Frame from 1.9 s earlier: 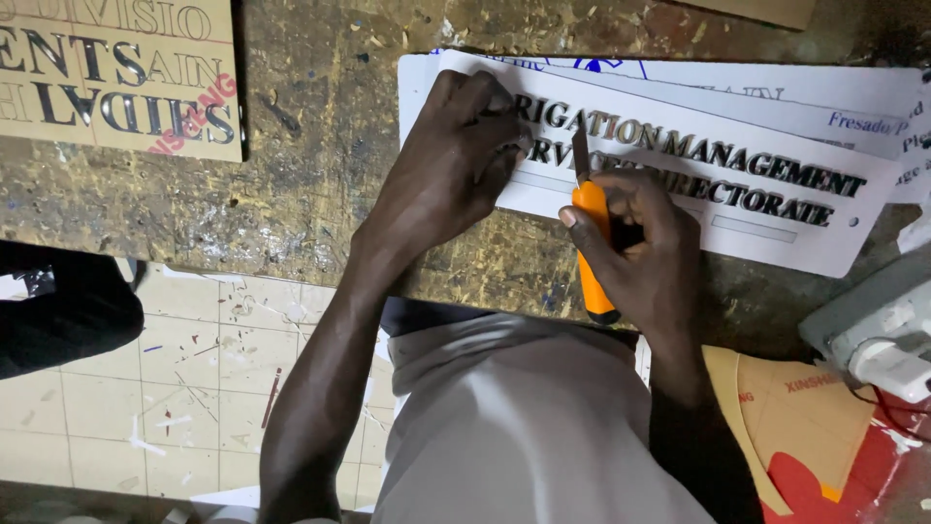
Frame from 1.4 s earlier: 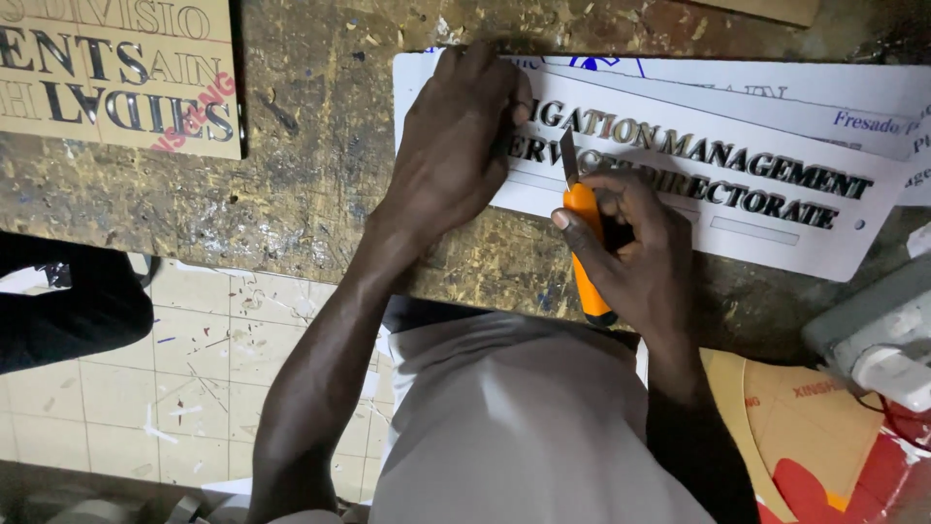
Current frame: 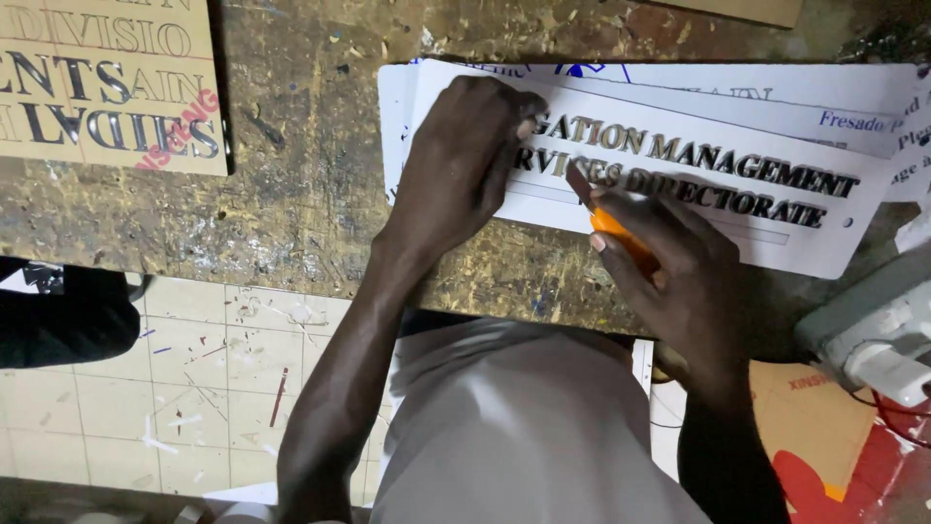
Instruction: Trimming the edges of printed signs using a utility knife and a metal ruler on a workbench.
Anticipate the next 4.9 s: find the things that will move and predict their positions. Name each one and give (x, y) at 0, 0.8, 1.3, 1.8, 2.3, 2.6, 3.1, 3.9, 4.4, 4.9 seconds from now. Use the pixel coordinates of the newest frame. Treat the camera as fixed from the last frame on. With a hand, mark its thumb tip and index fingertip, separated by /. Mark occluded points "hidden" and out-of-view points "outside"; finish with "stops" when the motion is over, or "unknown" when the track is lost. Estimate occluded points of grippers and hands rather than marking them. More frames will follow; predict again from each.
orange utility knife: (617, 233) (606, 246) (562, 270) (537, 267) (533, 268) (528, 270) (517, 267) stops
left hand: (507, 131)/(536, 112) (549, 203)/(554, 154) (538, 176)/(543, 160) (558, 204)/(555, 160) (556, 211)/(551, 164) (554, 210)/(552, 170) (548, 213)/(559, 174) (534, 200)/(552, 172) (532, 198)/(561, 170) (525, 197)/(560, 173)
right hand: (601, 240)/(603, 195) (602, 250)/(597, 216) (580, 233)/(576, 213) (559, 238)/(560, 219) (558, 242)/(558, 226) (553, 242)/(558, 226) (548, 241)/(551, 224) (549, 250)/(551, 232) stops

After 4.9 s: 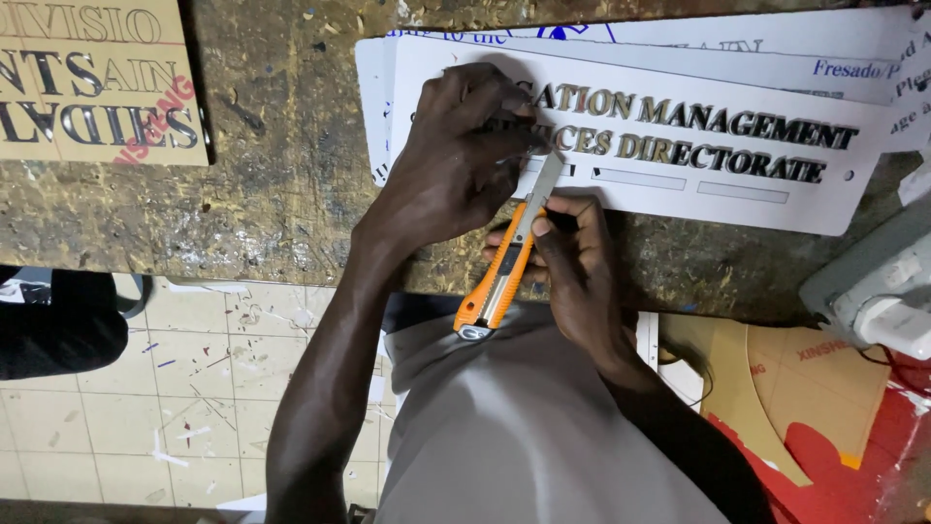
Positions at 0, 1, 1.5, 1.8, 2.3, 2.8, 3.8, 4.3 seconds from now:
orange utility knife: (511, 250) (507, 251) (650, 177) (671, 133) (649, 118) (643, 113) (645, 124) (641, 127)
white Irrigation Management Services Directorate sign: (639, 132) (639, 132) (641, 134) (619, 133) (606, 152) stops
left hand: (513, 171)/(548, 142) (509, 170)/(549, 149) (532, 154)/(544, 124) (516, 153)/(524, 123) (498, 164)/(515, 138) (498, 163)/(513, 143) (487, 172)/(523, 151) (490, 164)/(515, 138)
right hand: (541, 225)/(543, 209) (541, 225)/(542, 207) (659, 187)/(664, 139) (694, 179)/(627, 125) (651, 154)/(556, 161) (656, 156)/(549, 153) (645, 162)/(557, 150) (649, 157)/(559, 149)

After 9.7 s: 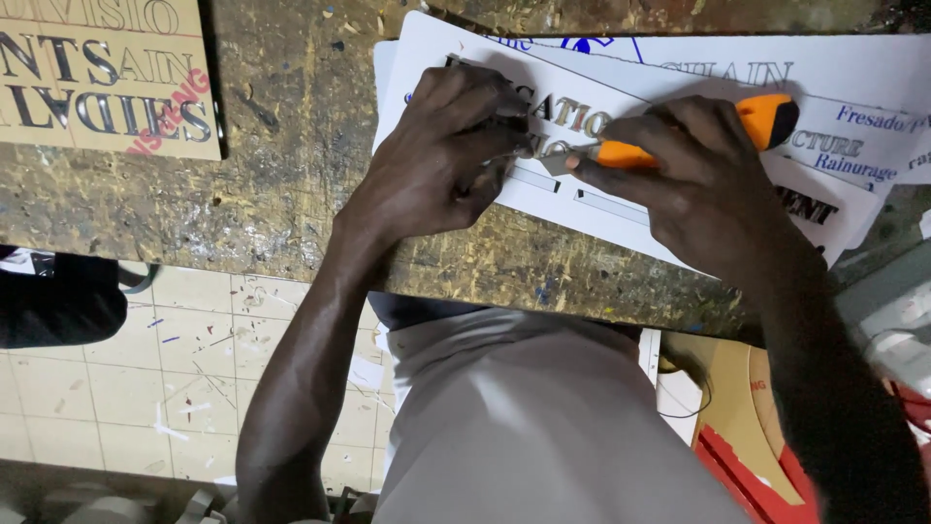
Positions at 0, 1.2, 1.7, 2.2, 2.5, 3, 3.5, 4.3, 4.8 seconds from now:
orange utility knife: (668, 143) (668, 142) (664, 151) (662, 152) (666, 147) (676, 128) (676, 75) (660, 188) (653, 194)
left hand: (498, 168)/(529, 141) (503, 177)/(538, 151) (507, 174)/(543, 155) (499, 168)/(541, 139) (498, 161)/(542, 130) (516, 127)/(541, 108) (493, 41)/outside (516, 137)/(538, 113) (535, 167)/(561, 142)
right hand: (668, 169)/(576, 161) (663, 174)/(573, 157) (660, 175)/(574, 158) (664, 161)/(585, 144) (667, 153)/(595, 131) (681, 141)/(599, 110) (679, 104)/(590, 58) (649, 212)/(609, 164) (669, 204)/(648, 144)

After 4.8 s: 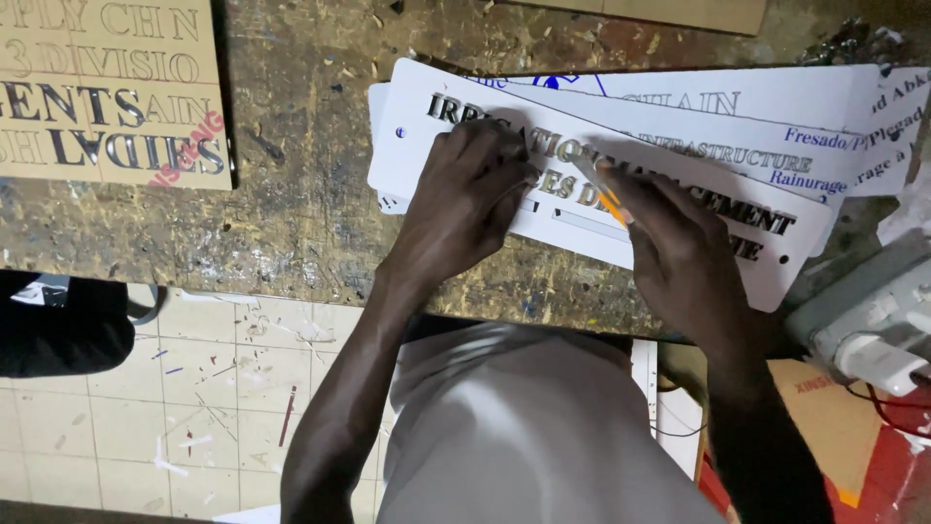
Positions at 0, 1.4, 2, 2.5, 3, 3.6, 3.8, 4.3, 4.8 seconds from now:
orange utility knife: (618, 211) (607, 264) (607, 264) (603, 263) (598, 266) stops
white Irrigation Management Services Directorate sign: (604, 183) (626, 157) stops
white sign with blue Fresado print: (634, 128) (650, 89) (647, 83) stops
left hand: (514, 190)/(536, 168) (538, 184)/(543, 171) (539, 182)/(539, 173) (538, 181)/(543, 174) (536, 176)/(542, 170) (538, 174)/(543, 169) (539, 174)/(545, 172) (537, 176)/(545, 172) (543, 185)/(552, 174)
right hand: (635, 221)/(609, 168) (594, 227)/(590, 189) (592, 223)/(588, 184) (592, 228)/(587, 190) (587, 229)/(582, 191) (587, 228)/(585, 189) (589, 225)/(589, 186) (585, 228)/(580, 188) (591, 229)/(588, 187)

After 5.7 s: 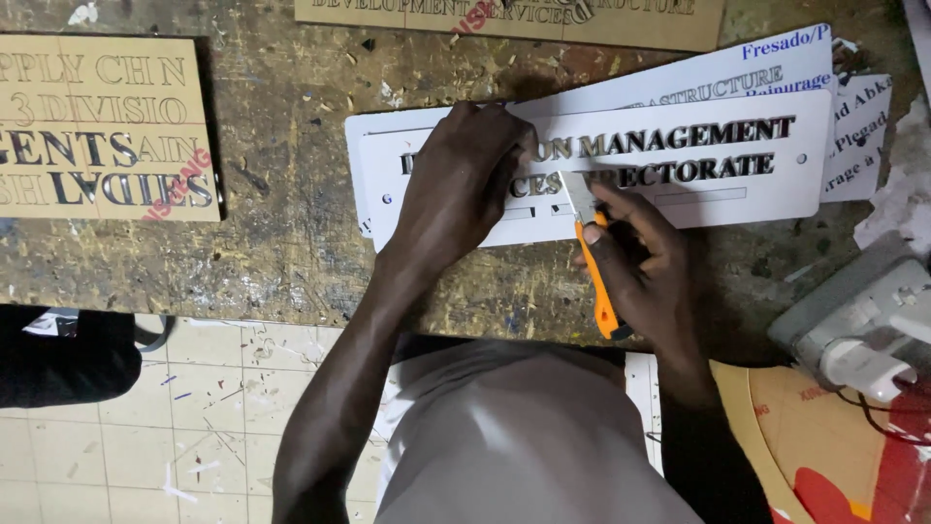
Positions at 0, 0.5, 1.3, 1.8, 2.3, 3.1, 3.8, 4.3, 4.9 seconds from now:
orange utility knife: (595, 256) (589, 252) (549, 260) (535, 259) (540, 263) (606, 244) (605, 249) (600, 250) (611, 224)
left hand: (518, 156)/(531, 145) (436, 93)/(469, 63) (503, 204)/(515, 169) (503, 199)/(514, 169) (502, 191)/(517, 174) (514, 186)/(512, 186) (488, 120)/(490, 118) (441, 134)/(471, 86) (497, 201)/(508, 191)
right hand: (590, 234)/(593, 187) (557, 253)/(552, 203) (529, 256)/(522, 212) (516, 262)/(517, 216) (517, 263)/(517, 217) (582, 232)/(599, 181) (588, 230)/(604, 175) (582, 235)/(595, 181) (590, 205)/(597, 153)

